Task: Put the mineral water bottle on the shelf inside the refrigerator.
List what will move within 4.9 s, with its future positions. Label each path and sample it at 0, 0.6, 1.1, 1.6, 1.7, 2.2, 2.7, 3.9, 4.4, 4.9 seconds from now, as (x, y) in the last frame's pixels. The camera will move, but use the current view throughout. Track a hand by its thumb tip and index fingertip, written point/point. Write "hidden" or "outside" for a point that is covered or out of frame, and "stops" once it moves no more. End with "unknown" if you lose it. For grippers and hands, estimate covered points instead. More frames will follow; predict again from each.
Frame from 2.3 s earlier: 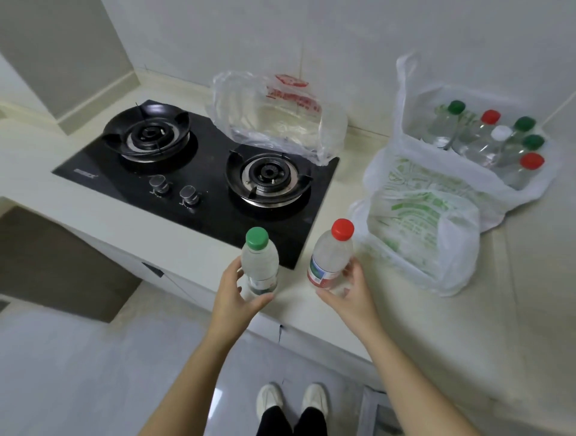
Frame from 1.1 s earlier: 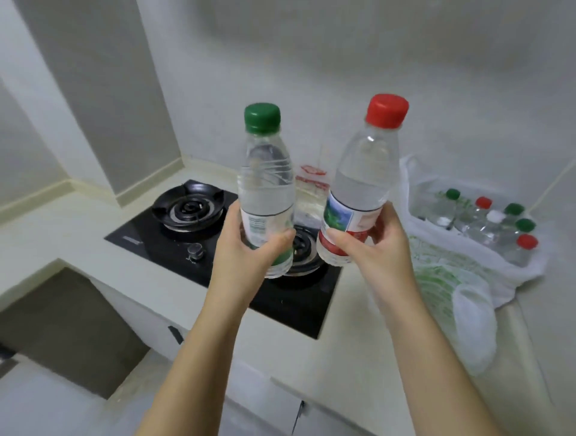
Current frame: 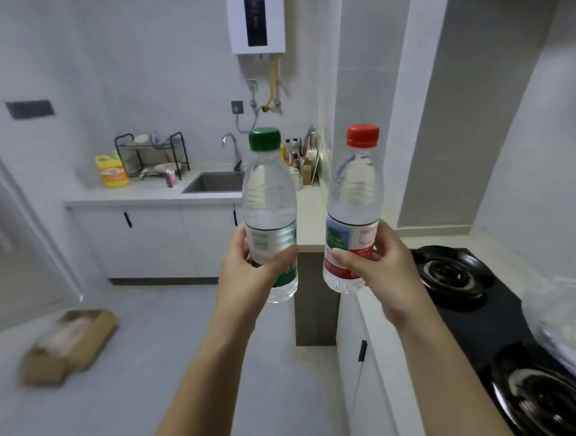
green-capped water bottle: (270, 218) outside outside hidden hidden hidden hidden hidden hidden outside
red-capped water bottle: (354, 212) (101, 207) outside outside outside outside outside outside outside outside
left hand: (298, 250)/(274, 218) (18, 273)/outside outside unknown
right hand: (327, 252)/(347, 215) (83, 265)/(99, 219) outside outside outside outside outside outside outside outside

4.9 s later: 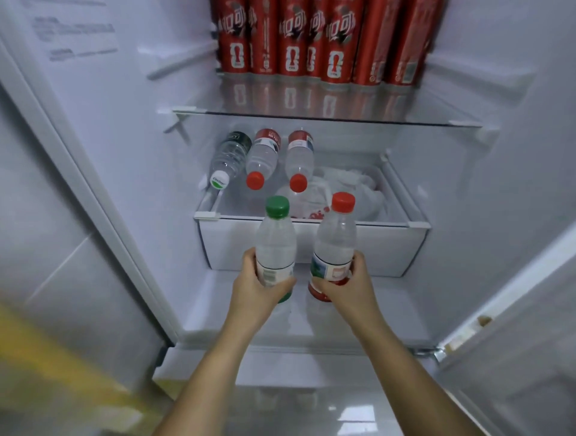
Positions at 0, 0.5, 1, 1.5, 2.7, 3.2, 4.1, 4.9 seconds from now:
green-capped water bottle: (276, 250) (275, 245) (274, 247) (274, 254) (273, 249) (271, 248) (377, 191) (332, 173)
red-capped water bottle: (334, 249) (328, 247) (324, 250) (374, 190) (315, 150) (330, 143) stops
left hand: (294, 281)/(269, 252) (295, 230)/(265, 201) (291, 201)/(286, 189) (292, 200)/(286, 189) (294, 202)/(287, 198) (298, 241)/(282, 211) (344, 198)/(370, 160) (320, 179)/(335, 155)
right hand: (311, 281)/(336, 253) (314, 271)/(337, 243) (321, 203)/(337, 212) (430, 134)/(438, 155) (317, 166)/(333, 153) (259, 202)/(288, 207) (404, 198)/(408, 172) (331, 189)/(344, 163)

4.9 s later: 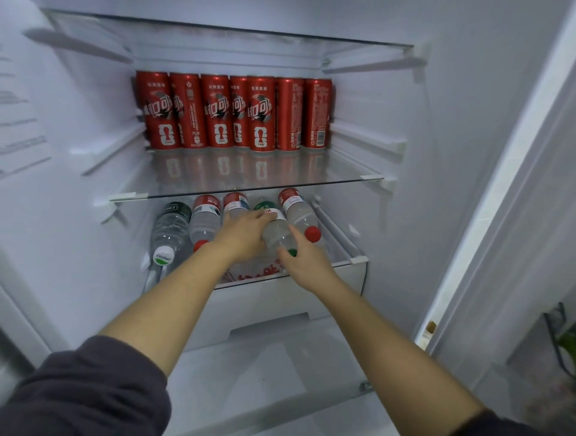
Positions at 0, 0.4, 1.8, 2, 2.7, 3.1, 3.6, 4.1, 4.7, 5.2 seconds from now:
green-capped water bottle: (277, 229) (277, 230) (266, 216) (266, 216) hidden hidden hidden hidden hidden hidden
left hand: (267, 236)/(276, 211) (288, 241)/(284, 215) (266, 223)/(252, 200) (293, 255)/(276, 225) outside unknown
right hand: (280, 244)/(286, 219) (304, 218)/(311, 199) (293, 246)/(306, 213) (316, 286)/(328, 246) outside unknown

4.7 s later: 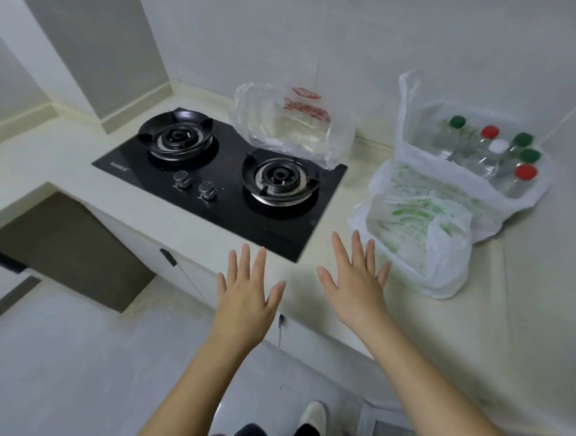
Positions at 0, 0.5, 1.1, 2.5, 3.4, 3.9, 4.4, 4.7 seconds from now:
green-capped water bottle: (445, 140) (445, 140) (445, 140) (465, 89) (276, 234) (274, 249) (270, 245) (269, 249)
red-capped water bottle: (514, 184) (514, 184) (514, 184) (526, 121) (329, 221) (324, 236) stops
left hand: (280, 277)/(259, 243) (366, 199)/(351, 173) (458, 130)/(466, 102) (496, 38)/(480, 39) (288, 195)/(272, 197) (283, 215)/(269, 217) (291, 242)/(263, 210) (290, 267)/(262, 230)
right hand: (322, 264)/(338, 230) (399, 205)/(420, 179) (475, 147)/(500, 125) (565, 61)/(571, 73) (318, 192)/(334, 193) (317, 210)/(332, 211) (315, 231)/(335, 205) (311, 260)/(334, 228)

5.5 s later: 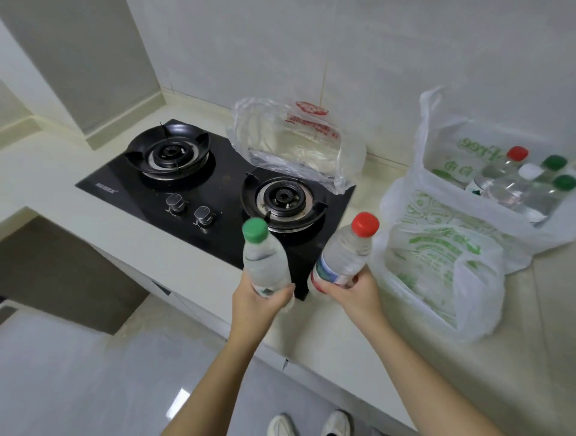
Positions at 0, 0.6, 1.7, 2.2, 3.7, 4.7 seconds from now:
green-capped water bottle: (267, 265) (76, 104) hidden hidden hidden hidden
red-capped water bottle: (341, 256) (264, 57) hidden hidden hidden hidden
left hand: (292, 288)/(273, 269) (175, 156)/(76, 89) unknown
right hand: (316, 283)/(330, 263) (226, 155)/(240, 99) unknown

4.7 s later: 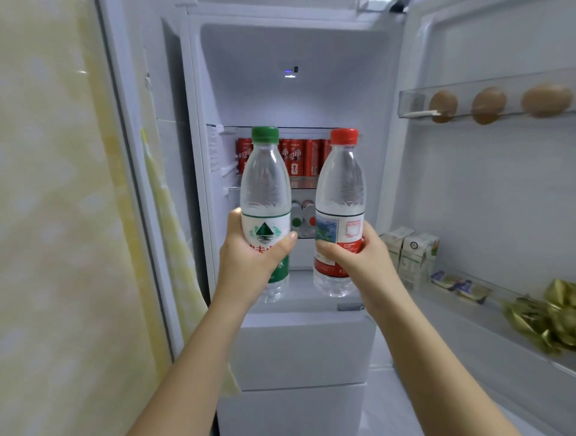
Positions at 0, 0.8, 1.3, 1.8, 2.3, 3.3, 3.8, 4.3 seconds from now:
green-capped water bottle: (266, 214) (271, 215) (275, 245) (277, 253) stops
red-capped water bottle: (339, 213) (314, 212) (305, 241) (305, 250) (304, 247) (322, 217) (326, 212) (324, 213)
left hand: (294, 236)/(262, 214) (287, 224)/(266, 208) (287, 252)/(272, 240) (288, 258)/(274, 247) (285, 243)/(266, 239) (285, 228)/(283, 225) stops
right hand: (317, 246)/(330, 222) (299, 230)/(306, 215) (292, 256)/(304, 244) (295, 262)/(306, 252) (299, 245)/(313, 238) (325, 194)/(331, 199) (332, 201)/(335, 204) (327, 223)/(333, 213)

